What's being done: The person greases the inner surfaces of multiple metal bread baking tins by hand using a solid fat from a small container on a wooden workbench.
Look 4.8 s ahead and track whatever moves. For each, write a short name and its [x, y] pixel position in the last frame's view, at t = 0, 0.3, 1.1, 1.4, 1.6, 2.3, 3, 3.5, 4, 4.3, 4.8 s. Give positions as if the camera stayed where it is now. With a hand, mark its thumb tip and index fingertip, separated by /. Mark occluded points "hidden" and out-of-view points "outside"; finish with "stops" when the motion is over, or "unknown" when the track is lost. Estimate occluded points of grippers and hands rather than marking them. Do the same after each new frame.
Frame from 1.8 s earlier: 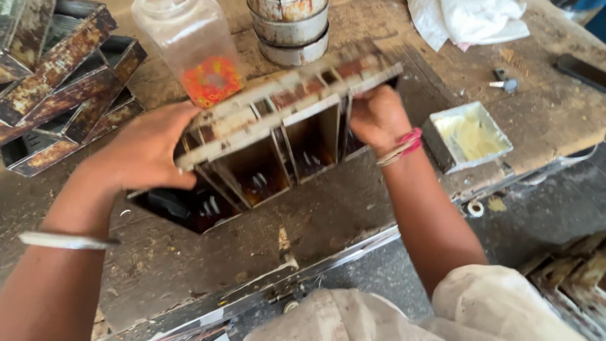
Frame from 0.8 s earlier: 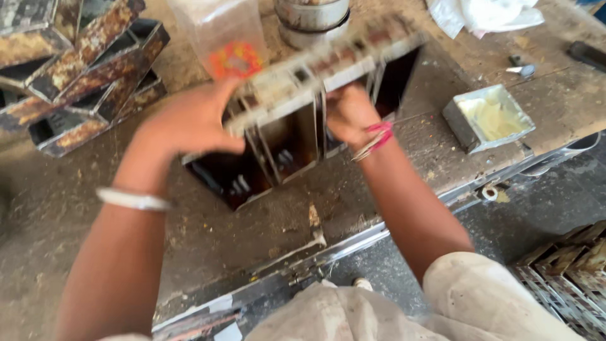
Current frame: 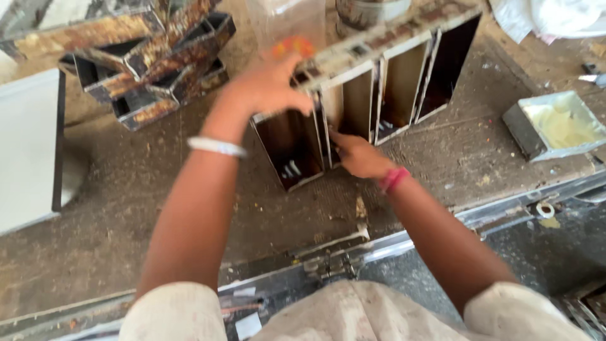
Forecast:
four-compartment metal bread tin: [365, 95] [353, 80] [339, 97] [337, 93] [346, 88] [353, 82] [345, 108] [340, 109] [309, 100] [311, 103] [318, 102]
left hand: [307, 112]/[311, 50] [300, 109]/[293, 71] [294, 108]/[287, 66] [285, 110]/[273, 58] [287, 105]/[281, 64] [298, 115]/[283, 64] [305, 126]/[298, 62] [293, 126]/[296, 66] [259, 121]/[260, 65] [264, 125]/[269, 63] [267, 128]/[271, 64]
right hand: [337, 152]/[327, 129] [330, 99]/[319, 81] [542, 122]/[540, 116] [546, 133]/[534, 130] [366, 218]/[342, 190] [277, 152]/[270, 135] [502, 212]/[504, 233] [530, 223]/[538, 215] [579, 178]/[570, 190] [561, 172]/[560, 180] [534, 151]/[583, 114]

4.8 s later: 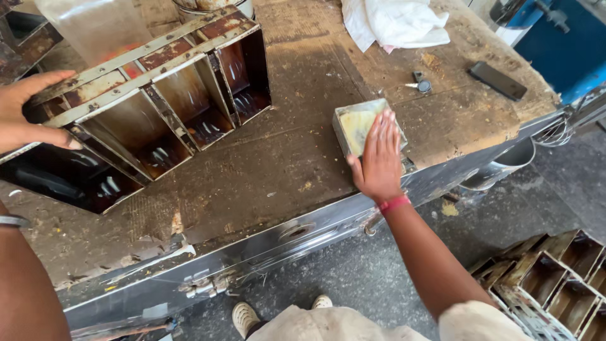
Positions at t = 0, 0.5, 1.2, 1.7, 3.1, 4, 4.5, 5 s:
four-compartment metal bread tin: [147, 114] [145, 118] [129, 119] [152, 112] [157, 123] [157, 129] [138, 133] [138, 132]
left hand: [72, 145]/[69, 75] [73, 142]/[67, 72] [59, 142]/[26, 68] [82, 178]/[44, 154] [307, 101]/[307, 95] [93, 127]/[91, 85] [41, 108]/[89, 96] [48, 112]/[91, 94]
right hand: [350, 151]/[381, 115] [377, 159]/[374, 146] [366, 134]/[375, 140] [230, 237]/[236, 237] [389, 199]/[371, 211] [137, 210]/[106, 203] [68, 219]/[61, 177] outside/[10, 178]

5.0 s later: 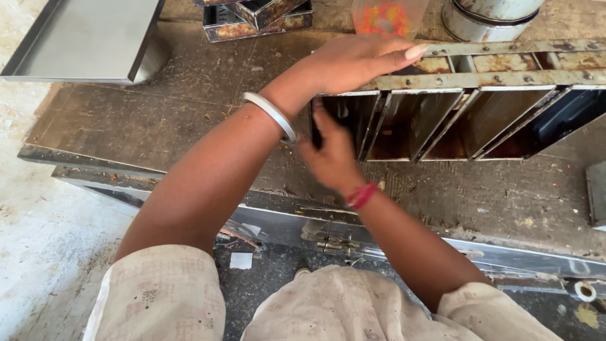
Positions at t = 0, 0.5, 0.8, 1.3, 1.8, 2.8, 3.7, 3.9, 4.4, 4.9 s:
four-compartment metal bread tin: [454, 104] [459, 105] [462, 106] [460, 118] [466, 115] [443, 105] [442, 103] [437, 103] [429, 107] [425, 105]
left hand: [413, 60]/[414, 47] [408, 75]/[412, 52] [403, 62]/[416, 51] [400, 66]/[411, 55] [407, 71]/[414, 52] [399, 61]/[405, 27] [394, 79]/[388, 35] [396, 79]/[390, 37] [394, 66]/[382, 5] [393, 49]/outside
right hand: [292, 138]/[314, 99] [327, 177]/[355, 202] [358, 125]/[362, 107] [343, 156]/[373, 120] [476, 146]/[486, 128] outside [419, 137]/[439, 110] [453, 137]/[476, 101] [422, 183]/[446, 198] [508, 136]/[484, 147]

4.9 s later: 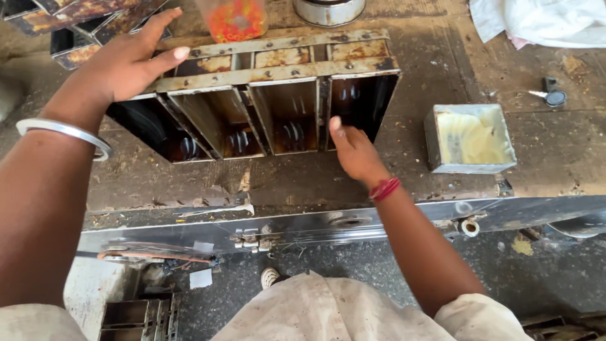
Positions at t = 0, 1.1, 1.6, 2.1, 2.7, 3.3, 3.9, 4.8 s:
four-compartment metal bread tin: [251, 99] [238, 95] [244, 99] [245, 95] [242, 99] [236, 106] stops
left hand: [183, 54]/[171, 8] [168, 43]/[175, 32] [179, 52]/[171, 47] [179, 54]/[174, 46] [179, 67]/[176, 53] [177, 69]/[178, 57] [175, 66]/[173, 56] [173, 65]/[171, 55]
right hand: [340, 113]/[338, 125] [438, 140]/[458, 159] [330, 122]/[333, 103] [311, 122]/[320, 99] [435, 180]/[433, 172] [435, 202]/[472, 166] [555, 201]/[517, 177] [469, 138]/[519, 105]

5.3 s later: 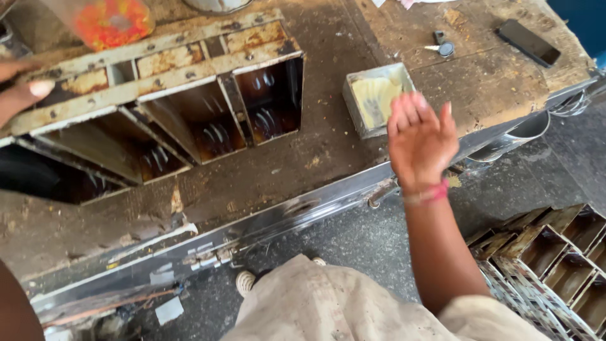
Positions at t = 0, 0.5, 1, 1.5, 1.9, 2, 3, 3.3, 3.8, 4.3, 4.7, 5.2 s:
four-compartment metal bread tin: [147, 112] [156, 114] [153, 114] [163, 117] [159, 115] [163, 114] [143, 126] [139, 128] [126, 154] [186, 311] [402, 330] [574, 295]
left hand: [51, 85]/[43, 71] [66, 94]/[56, 65] [54, 83]/[54, 64] [55, 90]/[46, 68] [66, 109]/[54, 59] [75, 109]/[57, 57] [61, 119]/[55, 65] [124, 142]/[107, 52] [131, 192]/[65, 123] outside outside outside/[582, 310]
right hand: [446, 107]/[413, 102] [425, 119]/[422, 115] [406, 131]/[417, 121] [393, 139]/[380, 129] [390, 128]/[387, 112] [397, 129]/[397, 112] [311, 202]/[307, 201] [208, 243]/[207, 221] [270, 335]/[269, 310] outside outside outside

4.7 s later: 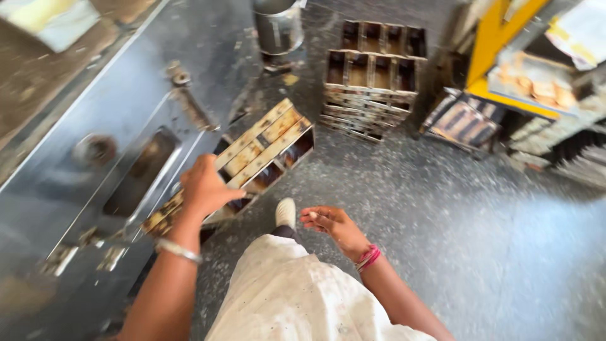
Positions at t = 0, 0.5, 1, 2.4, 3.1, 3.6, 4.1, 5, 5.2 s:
four-compartment metal bread tin: [237, 172] [348, 80] [344, 107] [342, 118] [342, 118] hidden hidden hidden hidden
left hand: [242, 195]/[214, 162] [346, 75]/[332, 76] [348, 72]/[344, 86] [340, 100]/[336, 111] [260, 178]/[258, 169] [158, 327]/[159, 302] outside outside outside
right hand: [314, 214]/[303, 213] [428, 177]/[417, 176] [413, 114]/[402, 119] [390, 47]/[382, 56] [265, 111]/[266, 130] [112, 253]/[125, 265] outside outside outside

